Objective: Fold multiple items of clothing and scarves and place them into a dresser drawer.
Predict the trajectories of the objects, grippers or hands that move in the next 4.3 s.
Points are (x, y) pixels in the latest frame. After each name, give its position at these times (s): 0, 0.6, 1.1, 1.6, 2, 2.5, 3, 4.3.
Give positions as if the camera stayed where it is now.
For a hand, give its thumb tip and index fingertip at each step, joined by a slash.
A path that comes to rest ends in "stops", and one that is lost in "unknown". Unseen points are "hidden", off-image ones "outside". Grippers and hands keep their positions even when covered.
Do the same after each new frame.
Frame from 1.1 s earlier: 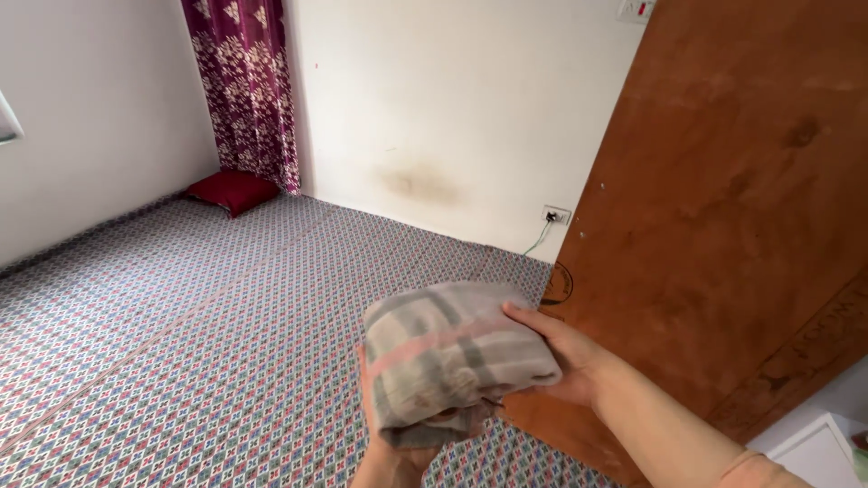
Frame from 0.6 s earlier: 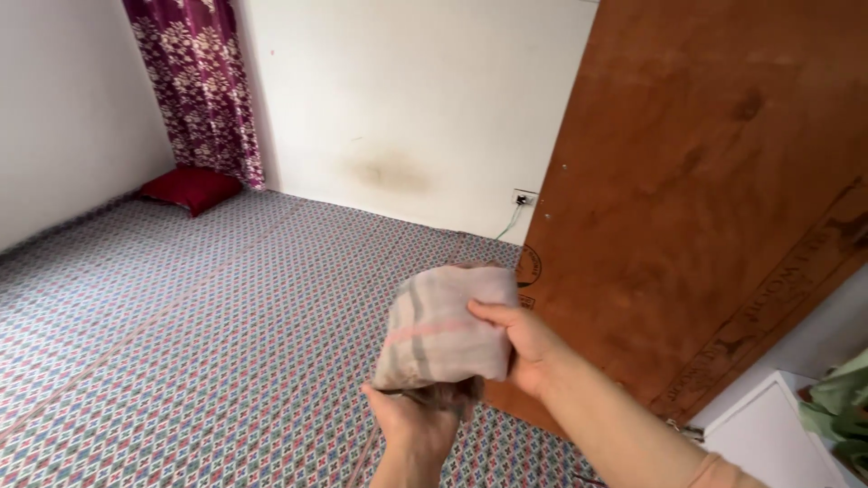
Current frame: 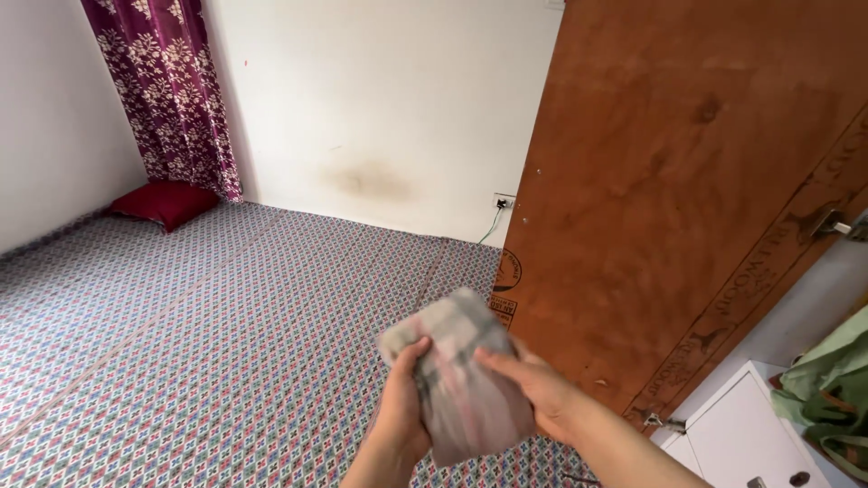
folded grey and pink plaid scarf: (458, 377) (538, 389) (675, 401) (707, 392) (675, 419) (656, 427) (655, 431) (674, 437)
white drawer with metal handle: (757, 445) (757, 445) (757, 445) (757, 445) (757, 445) outside (748, 484) (712, 454)
left hand: (424, 339)/(445, 344) (531, 363)/(534, 361) (691, 376)/(672, 365) (712, 380)/(679, 371) (678, 408)/(655, 400) (659, 415)/(640, 413) (659, 418)/(639, 415) (676, 415)/(665, 420)
right hand: (485, 346)/(480, 345) (563, 363)/(542, 367) (713, 366)/(681, 377) (735, 431)/(735, 441) (701, 487)/outside outside (705, 477)/outside (698, 436)/(678, 435)

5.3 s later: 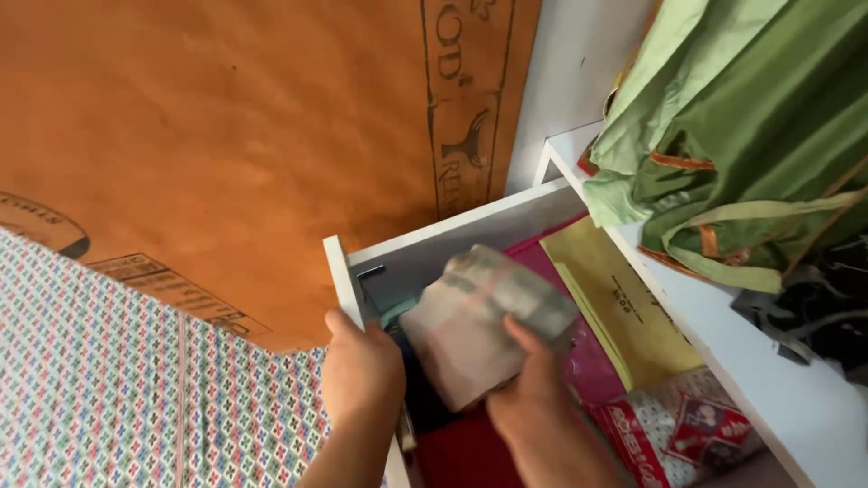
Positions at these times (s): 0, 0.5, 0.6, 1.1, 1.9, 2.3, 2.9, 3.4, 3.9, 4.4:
folded grey and pink plaid scarf: (486, 325) (454, 331) (449, 338) (430, 346) (463, 345) (473, 332) (461, 338) (417, 400) outside outside
white drawer with metal handle: (542, 373) (509, 361) (506, 362) (487, 363) (528, 369) (533, 371) (534, 377) (530, 412) (464, 464) outside
left hand: (373, 322)/(348, 328) (376, 324)/(356, 327) (376, 328)/(358, 332) (391, 331)/(367, 331) (390, 330)/(372, 333) (394, 331)/(372, 334) (389, 329)/(366, 331) (366, 356)/(343, 351) (275, 402)/(232, 391) (85, 412)/outside
right hand: (509, 319)/(508, 304) (472, 344)/(463, 334) (472, 344)/(465, 332) (471, 364)/(501, 332) (496, 338)/(511, 322) (432, 370)/(458, 310) (421, 364)/(452, 306) (436, 408)/(451, 343) (403, 444)/(430, 373) (240, 341)/(325, 188)

